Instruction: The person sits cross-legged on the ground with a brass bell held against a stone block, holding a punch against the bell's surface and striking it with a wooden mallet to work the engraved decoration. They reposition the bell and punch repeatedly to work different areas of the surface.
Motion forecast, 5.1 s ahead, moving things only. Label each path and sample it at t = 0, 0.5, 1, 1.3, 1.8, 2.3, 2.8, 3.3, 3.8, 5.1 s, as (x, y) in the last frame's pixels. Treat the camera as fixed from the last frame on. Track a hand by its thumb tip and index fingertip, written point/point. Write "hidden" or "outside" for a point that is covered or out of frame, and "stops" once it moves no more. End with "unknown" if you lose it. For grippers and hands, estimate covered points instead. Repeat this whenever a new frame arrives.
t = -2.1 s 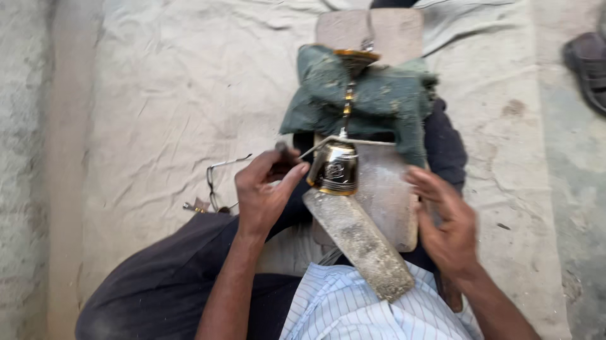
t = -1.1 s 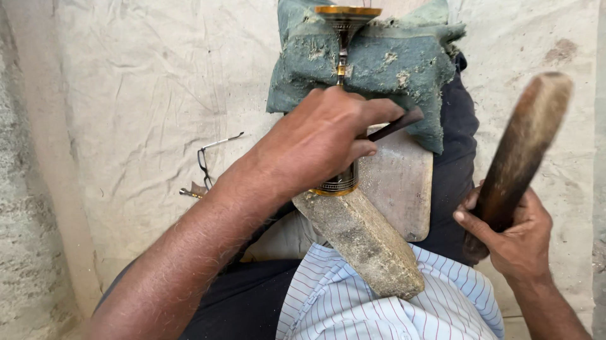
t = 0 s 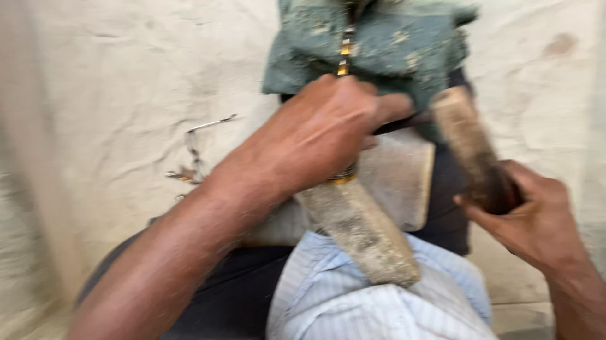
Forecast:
wooden mallet stick: (473, 156) (509, 185) (523, 189) (558, 173) (499, 89) (495, 162) (441, 184) (436, 172) (507, 148) (467, 134)
dark metal punch: (398, 125) (402, 145) (406, 138) (394, 114) (384, 107) (286, 101) (307, 150) (361, 102) (395, 115) (399, 112)
engraved black and brass goblet-shaped bell: (344, 172) (344, 172) (344, 172) (344, 172) (344, 172) (344, 172) (332, 143) (343, 163) stops
left hand: (372, 142)/(397, 107) (373, 138)/(408, 132) (388, 136)/(418, 128) (376, 138)/(401, 97) (368, 133)/(382, 93) (302, 131)/(287, 92) (304, 165)/(305, 138) (356, 131)/(356, 100) (367, 116)/(386, 104) (365, 112)/(390, 97)
right hand: (468, 198)/(484, 186) (449, 210)/(464, 210) (446, 211)/(464, 201) (472, 199)/(494, 184) (506, 146)/(523, 132) (467, 198)/(490, 173) (370, 178)/(354, 122) (420, 238)/(440, 182) (445, 206)/(462, 184) (458, 193)/(466, 171)

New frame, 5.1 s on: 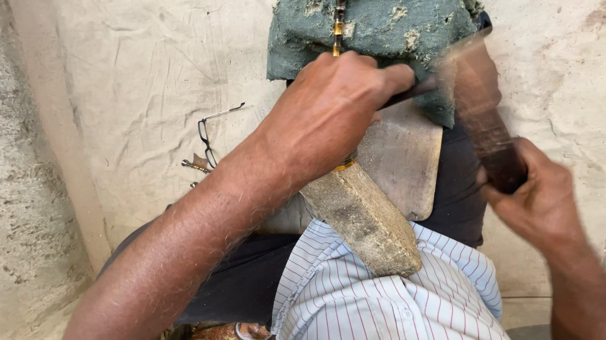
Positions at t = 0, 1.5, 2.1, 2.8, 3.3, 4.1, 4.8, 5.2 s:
wooden mallet stick: (485, 118) (545, 147) (516, 76) outside outside (512, 35) (575, 108) (504, 153)
dark metal punch: (405, 94) (381, 86) (390, 95) (317, 81) (301, 103) (359, 70) (391, 96) (394, 127)
left hand: (369, 96)/(395, 80) (375, 116)/(392, 71) (372, 117)/(386, 81) (338, 103)/(317, 76) (328, 100)/(306, 90) (363, 105)/(355, 57) (379, 122)/(394, 81) (376, 116)/(407, 104)
right hand: (474, 181)/(483, 158) (466, 200)/(484, 185) (522, 147)/(533, 113) (558, 41)/outside (555, 33)/outside (529, 96)/(554, 38) (507, 176)/(535, 165) (486, 187)/(505, 177)

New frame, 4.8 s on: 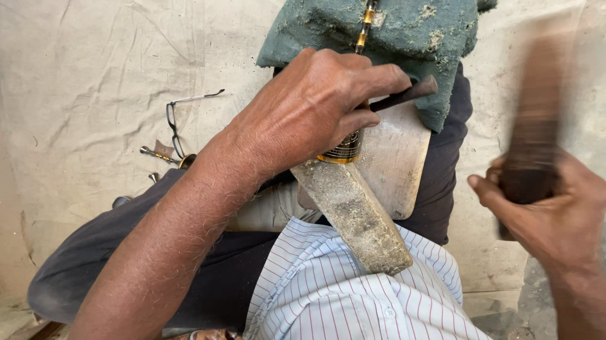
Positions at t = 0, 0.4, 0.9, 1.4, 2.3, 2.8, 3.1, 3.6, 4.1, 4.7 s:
wooden mallet stick: (535, 127) (472, 163) (564, 111) (500, 78) (406, 29) (479, 46) (563, 85) (482, 166) (573, 98) (326, 31)
dark metal punch: (398, 97) (397, 128) (306, 62) (303, 76) (317, 93) (361, 81) (385, 96) (398, 132) (288, 89) (290, 106)
left hand: (381, 122)/(404, 83) (381, 115)/(413, 107) (330, 91)/(317, 70) (330, 95)/(313, 82) (339, 99)/(321, 89) (362, 110)/(358, 68) (368, 123)/(382, 86) (373, 140)/(398, 116) (320, 107)/(305, 96) (322, 107)/(302, 117)
right hand: (474, 184)/(498, 175) (453, 193)/(470, 185) (493, 122)/(522, 77) (493, 68)/(508, 18) (473, 55)/(472, 5) (505, 105)/(525, 78) (485, 154)/(508, 141) (454, 185)/(469, 183) (501, 122)/(525, 78) (488, 74)/(494, 39)

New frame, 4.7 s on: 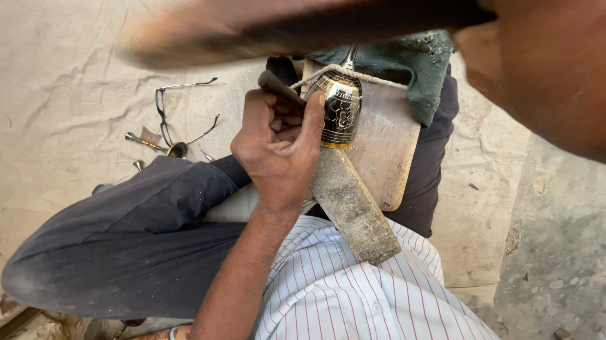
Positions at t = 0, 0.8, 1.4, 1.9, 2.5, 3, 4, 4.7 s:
wooden mallet stick: (322, 24) (443, 18) (522, 75) (491, 135) (505, 181) (497, 177) (494, 76) (455, 165)
dark metal punch: (286, 93) (308, 82) (357, 81) (389, 114) (391, 123) (390, 128) (344, 95) (269, 64)
left hand: (318, 95)/(298, 104) (335, 101)/(314, 93) (358, 109)/(356, 74) (365, 134)/(400, 98) (360, 133)/(397, 103) (362, 131)/(399, 110) (350, 117)/(344, 84) (301, 99)/(289, 75)
right hand: (475, 73)/(482, 40) (473, 0)/(442, 15) (483, 137)/(497, 114) (445, 198)/(464, 189) (442, 206)/(458, 195) (427, 214)/(444, 205) (480, 125)/(500, 102) (414, 176)/(423, 168)

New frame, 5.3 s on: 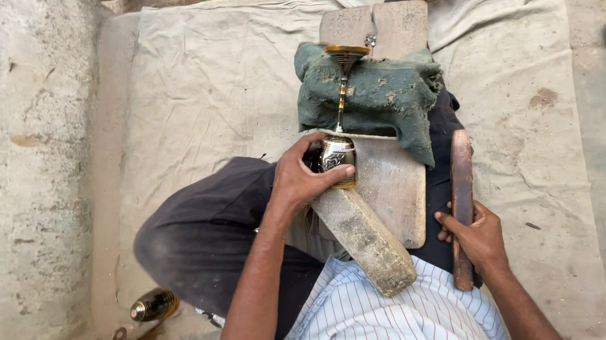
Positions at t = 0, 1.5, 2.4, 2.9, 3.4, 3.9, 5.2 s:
wooden mallet stick: (462, 203) (483, 229) (501, 225) (502, 171) (454, 111) (388, 93) (495, 205)
dark metal punch: hidden (345, 151) (382, 182) (363, 160) (317, 155) (335, 154) (390, 162)
engraved black and brass goblet-shaped bell: (338, 156) (342, 175) stops
left hand: (352, 171)/(324, 136) (346, 173)/(344, 142) (363, 185)/(390, 166) (355, 177)/(357, 143) (340, 165)/(321, 158) (346, 170)/(331, 153) (369, 183)/(394, 150)
right hand: (434, 209)/(443, 202) (453, 239)/(466, 225) (504, 243)/(510, 241) (526, 212)/(529, 194) (517, 142)/(504, 125) (422, 114)/(407, 87) (470, 235)/(481, 230)

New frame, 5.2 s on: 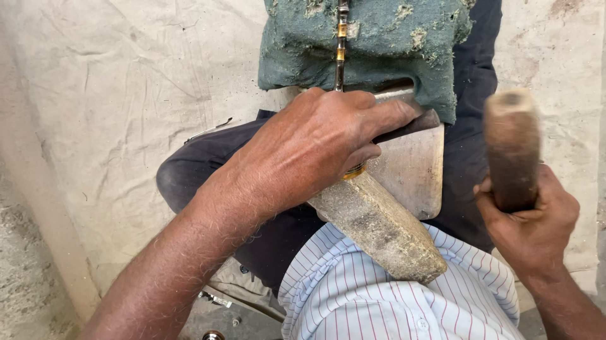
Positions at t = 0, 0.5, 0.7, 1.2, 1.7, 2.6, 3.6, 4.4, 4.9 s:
wooden mallet stick: (513, 151) (559, 175) (574, 126) (578, 41) (408, 76) (469, 80) (445, 51) (461, 22) (489, 167)
dark metal punch: (405, 127) (404, 129) (384, 117) (325, 118) (297, 144) (344, 125) (307, 114) (312, 120) (410, 125)
left hand: (377, 156)/(412, 110) (371, 148)/(400, 115) (373, 146)/(385, 103) (346, 136)/(328, 101) (330, 143)/(303, 134) (354, 137)/(337, 110) (335, 130)/(307, 106) (346, 124)/(323, 104) (382, 136)/(413, 112)
right hand: (482, 186)/(496, 181) (496, 176)/(516, 154) (518, 149)/(529, 122) (545, 115)/(546, 100) (537, 75)/(521, 38) (551, 69)/(541, 32) (529, 90)/(527, 47) (529, 86)/(543, 40) (452, 212)/(473, 202)

